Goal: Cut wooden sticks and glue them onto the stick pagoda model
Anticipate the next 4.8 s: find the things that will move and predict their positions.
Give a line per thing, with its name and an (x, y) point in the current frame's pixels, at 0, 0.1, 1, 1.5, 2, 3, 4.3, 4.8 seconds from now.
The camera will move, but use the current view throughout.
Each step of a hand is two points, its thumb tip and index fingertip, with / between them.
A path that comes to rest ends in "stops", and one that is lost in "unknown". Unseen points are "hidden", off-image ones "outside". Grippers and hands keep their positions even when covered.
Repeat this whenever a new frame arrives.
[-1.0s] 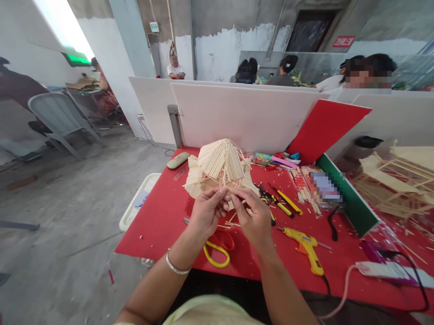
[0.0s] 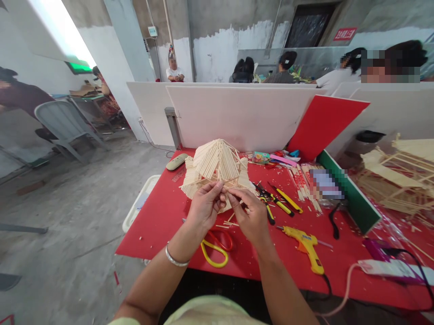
scissors with yellow and red handles: (210, 241) (210, 241) (210, 241) (210, 241) (210, 241) (197, 239) (209, 228) (209, 228)
thin wooden stick: (222, 186) (222, 186) (222, 187) (237, 226) (216, 237) (182, 232) (235, 225) (240, 224)
left hand: (224, 183)/(223, 185) (224, 183)/(223, 185) (224, 184)/(223, 186) (237, 230)/(238, 228) (214, 235)/(214, 238) (182, 231)/(185, 229) (237, 228)/(236, 226) (241, 228)/(243, 225)
right hand: (232, 198)/(226, 192) (232, 198)/(226, 192) (231, 200)/(226, 193) (240, 224)/(236, 222) (223, 247)/(221, 236) (208, 250)/(208, 232) (259, 219)/(258, 219) (249, 227)/(247, 228)

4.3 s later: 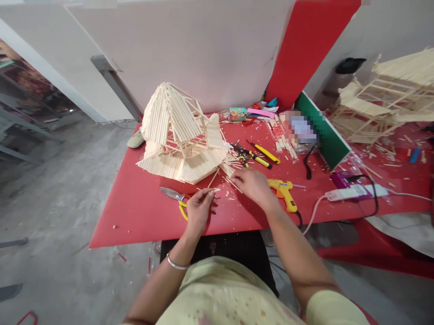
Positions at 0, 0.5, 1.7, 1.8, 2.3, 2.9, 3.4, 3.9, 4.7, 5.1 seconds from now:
scissors with yellow and red handles: (182, 201) (182, 201) (181, 208) (181, 208) (183, 215) (186, 237) (188, 237) (190, 232) (185, 219) (187, 231)
thin wooden stick: (212, 190) (217, 188) (184, 202) (180, 203) (164, 214) (164, 223) (165, 223) (167, 219) (164, 215) (163, 214)
left hand: (213, 192)/(214, 191) (217, 191)/(220, 188) (184, 203)/(186, 202) (178, 204)/(181, 204) (163, 216)/(166, 213) (164, 224)/(171, 219) (165, 224)/(173, 228) (167, 222)/(171, 220) (161, 215)/(166, 213) (160, 217)/(163, 212)
right hand: (236, 178)/(236, 178) (226, 188)/(226, 189) (194, 215)/(191, 207) (191, 212)/(188, 203) (195, 223)/(188, 202) (190, 239)/(190, 215) (188, 241)/(190, 216) (190, 235)/(193, 214) (185, 222)/(187, 204) (188, 234)/(191, 212)

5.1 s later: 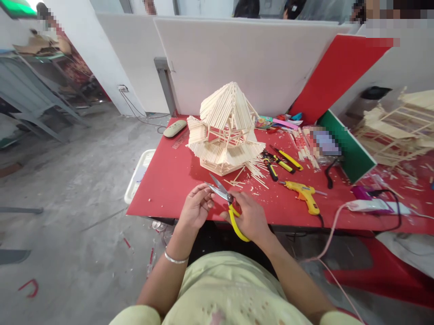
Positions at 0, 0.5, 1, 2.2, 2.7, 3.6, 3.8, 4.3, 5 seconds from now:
scissors with yellow and red handles: (231, 205) (231, 208) (228, 209) (224, 213) (223, 211) (228, 211) stops
thin wooden stick: (210, 188) (210, 192) (206, 194) (203, 197) (205, 196) (208, 194) stops
left hand: (210, 189)/(209, 187) (213, 193)/(213, 191) (210, 194)/(210, 195) (204, 197)/(205, 199) (210, 196)/(210, 199) (209, 195)/(209, 192) stops
right hand: (226, 211)/(230, 193) (225, 214)/(228, 195) (222, 215)/(224, 198) (222, 215)/(224, 206) (221, 215)/(223, 200) (224, 213)/(227, 201) stops

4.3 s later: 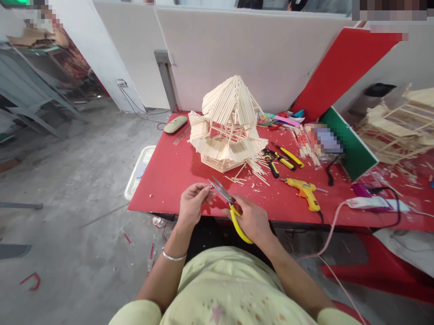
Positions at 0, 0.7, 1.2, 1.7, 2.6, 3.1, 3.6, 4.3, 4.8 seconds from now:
scissors with yellow and red handles: (233, 207) (231, 208) (229, 208) (232, 208) (232, 210) (232, 209) (234, 204) (238, 200) (238, 200)
yellow hot glue gun: (304, 190) (304, 190) (304, 190) (304, 190) (304, 190) (304, 190) (304, 190) (307, 188) (304, 159)
thin wooden stick: (210, 187) (210, 189) (211, 193) (214, 193) (215, 192) (214, 193) (212, 189) (250, 171) (247, 135)
left hand: (209, 188)/(208, 188) (210, 190)/(208, 188) (215, 192)/(213, 193) (219, 192)/(216, 192) (218, 193)/(217, 192) (217, 193)/(214, 194) (214, 190)/(213, 188) (249, 174)/(248, 176) (256, 134)/(249, 138)
right hand: (229, 208)/(232, 197) (225, 212)/(230, 197) (223, 212)/(227, 197) (227, 209)/(230, 195) (227, 211)/(230, 201) (226, 211)/(229, 199) (232, 206)/(234, 195) (311, 199)/(318, 198) unknown

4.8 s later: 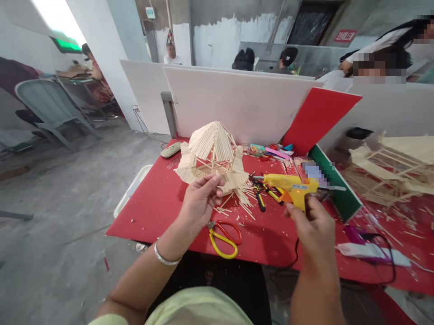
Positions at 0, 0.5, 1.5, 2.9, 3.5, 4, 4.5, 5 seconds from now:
yellow hot glue gun: (278, 200) (255, 147) (241, 139) (243, 142) (243, 139) (239, 138) stops
thin wooden stick: (214, 176) (205, 163) stops
left hand: (220, 177)/(218, 178) (217, 163)/(215, 166) (217, 159)/(214, 163) stops

